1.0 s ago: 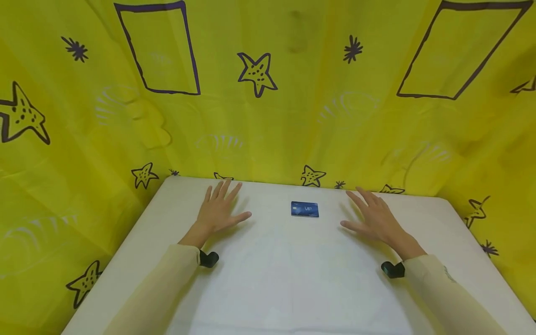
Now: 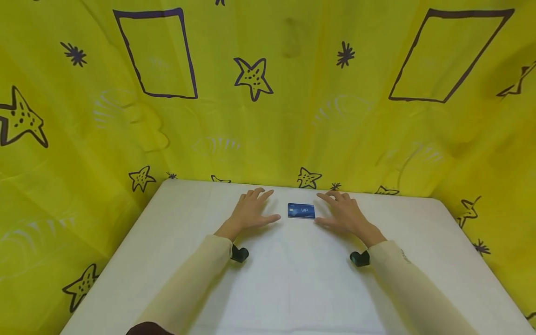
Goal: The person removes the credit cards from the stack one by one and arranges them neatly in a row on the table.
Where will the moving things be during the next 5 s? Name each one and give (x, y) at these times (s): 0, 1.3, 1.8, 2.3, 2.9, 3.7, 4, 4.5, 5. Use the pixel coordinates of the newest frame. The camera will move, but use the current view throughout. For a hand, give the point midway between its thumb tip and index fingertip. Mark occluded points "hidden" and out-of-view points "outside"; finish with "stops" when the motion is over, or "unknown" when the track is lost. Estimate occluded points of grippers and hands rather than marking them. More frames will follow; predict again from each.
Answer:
blue VIP card: (301, 210) (301, 211) (301, 211) (301, 211) (302, 210) (301, 210) (302, 207) (299, 203) (293, 201)
left hand: (281, 203) (296, 210) (295, 211) (295, 211) (296, 211) (295, 210) (295, 208) (292, 203) (286, 202)
right hand: (321, 208) (315, 213) (315, 213) (315, 213) (316, 213) (316, 211) (316, 209) (313, 206) (307, 204)

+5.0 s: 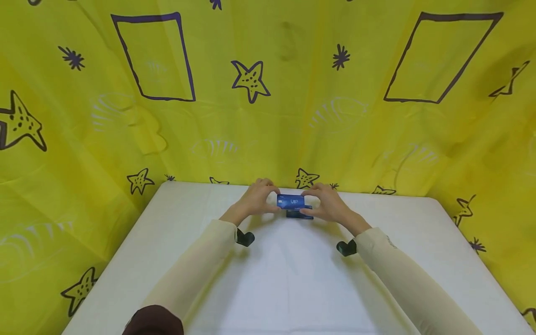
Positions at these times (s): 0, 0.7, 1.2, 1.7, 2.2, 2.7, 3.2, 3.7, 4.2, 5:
blue VIP card: (291, 202) (274, 203) (258, 206) (239, 211) (228, 218) (220, 222) (215, 225) stops
left hand: (284, 203) (267, 204) (251, 208) (231, 213) (220, 220) (212, 223) (208, 225) stops
right hand: (305, 205) (288, 206) (271, 209) (253, 213) (241, 220) (234, 224) (228, 226) stops

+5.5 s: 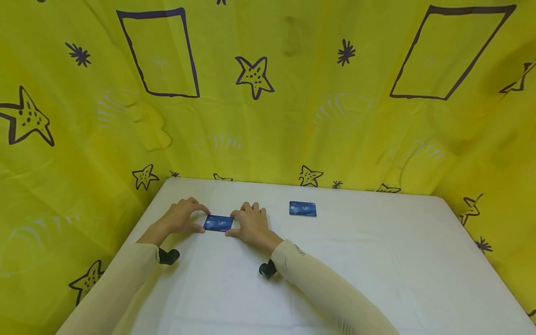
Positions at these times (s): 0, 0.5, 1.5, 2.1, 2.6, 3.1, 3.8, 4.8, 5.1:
left hand: (211, 224) (212, 224) (214, 218) (220, 214) (232, 210) (245, 207) (264, 204) (287, 202) (294, 203)
right hand: (231, 226) (231, 225) (242, 216) (254, 213) (271, 207) (286, 203) (307, 202) (315, 206) (315, 208)

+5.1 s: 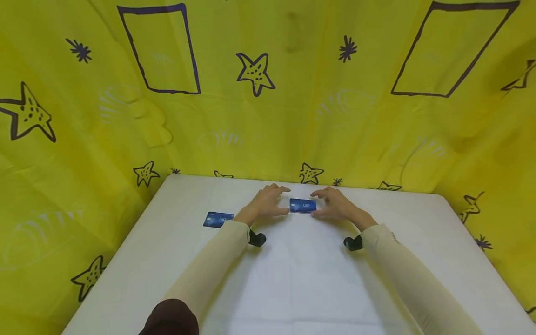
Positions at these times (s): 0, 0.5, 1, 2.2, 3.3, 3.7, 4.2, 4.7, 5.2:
blue VIP card: (303, 206) (303, 205) (303, 205) (303, 206) (302, 206) (303, 202) (302, 198) (299, 200) (291, 202)

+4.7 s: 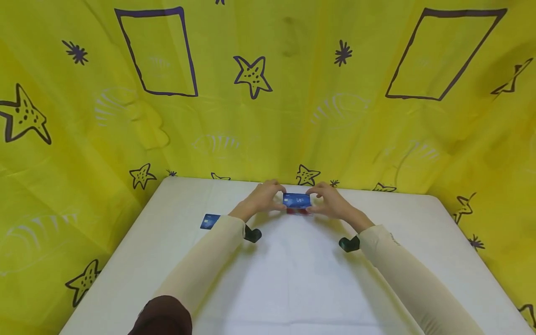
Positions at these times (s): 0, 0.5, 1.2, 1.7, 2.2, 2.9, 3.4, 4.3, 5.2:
blue VIP card: (296, 200) (288, 202) (275, 206) (263, 207) (253, 209) (247, 215) (245, 222) stops
left hand: (290, 201) (282, 203) (268, 206) (255, 208) (246, 211) (239, 216) (238, 222) stops
right hand: (310, 203) (302, 206) (289, 208) (276, 210) (266, 212) (259, 218) (258, 224) stops

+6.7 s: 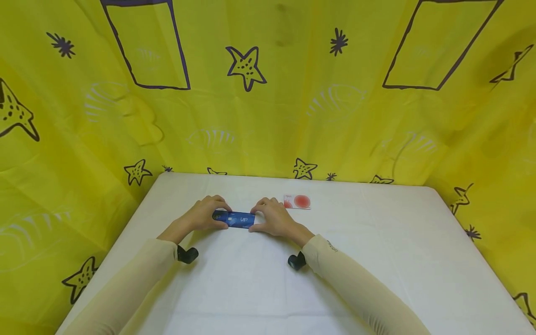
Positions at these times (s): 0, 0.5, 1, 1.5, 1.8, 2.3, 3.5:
left hand: (234, 220) (234, 220) (236, 214) (237, 207) (238, 207) (245, 203) (266, 200)
right hand: (253, 223) (252, 223) (254, 214) (258, 208) (262, 206) (276, 202) (309, 201)

